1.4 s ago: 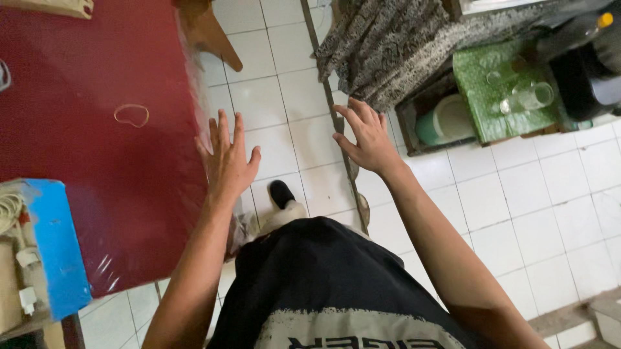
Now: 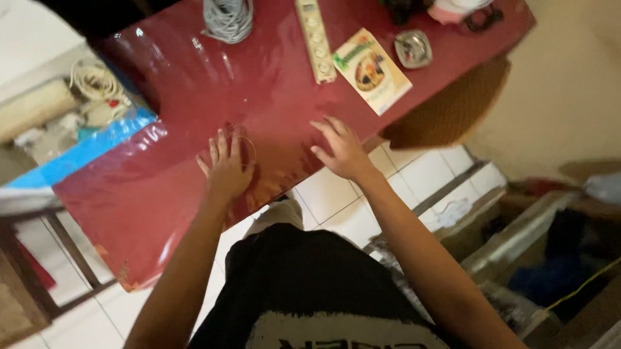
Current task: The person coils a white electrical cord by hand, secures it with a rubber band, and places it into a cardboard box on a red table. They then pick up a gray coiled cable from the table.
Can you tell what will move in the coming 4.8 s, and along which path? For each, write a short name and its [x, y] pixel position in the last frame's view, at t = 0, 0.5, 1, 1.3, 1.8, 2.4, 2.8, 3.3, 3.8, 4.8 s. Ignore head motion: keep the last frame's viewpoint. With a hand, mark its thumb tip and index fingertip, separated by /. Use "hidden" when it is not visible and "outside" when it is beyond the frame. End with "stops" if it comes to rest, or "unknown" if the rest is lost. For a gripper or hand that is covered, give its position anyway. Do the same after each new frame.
gray coiled cable: [228, 17] [228, 17] [228, 17] [251, 49] [254, 92] [256, 123] [266, 170] [262, 257] [251, 322] [202, 321]
left hand: [256, 164]/[235, 135] [273, 157]/[241, 130] [272, 147]/[243, 130] [258, 134]/[231, 126] [271, 124]/[244, 116] [275, 132]/[235, 136] [270, 234]/[251, 226] outside outside outside
right hand: [315, 148]/[315, 121] [275, 120]/[262, 98] [265, 60]/[255, 31] [252, 41]/[253, 6] [268, 90]/[262, 71] [292, 121]/[270, 101] [298, 174]/[263, 152] [262, 311]/[247, 300] outside outside

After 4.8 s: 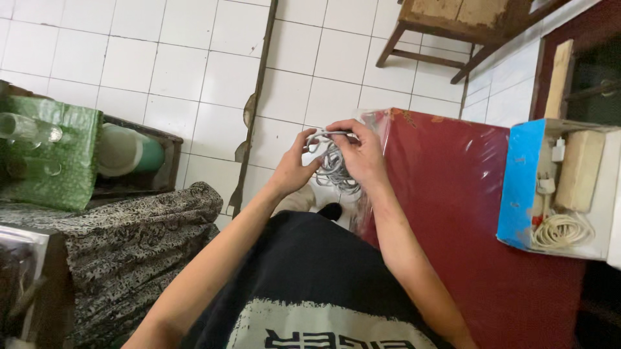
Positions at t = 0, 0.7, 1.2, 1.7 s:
gray coiled cable: [334, 163] [308, 9] [322, 6] outside
left hand: [325, 158]/[315, 129] [335, 6]/[345, 10] outside [347, 36]/[347, 26]
right hand: [333, 134]/[330, 128] [354, 55]/[367, 31] [335, 11]/[340, 13] outside

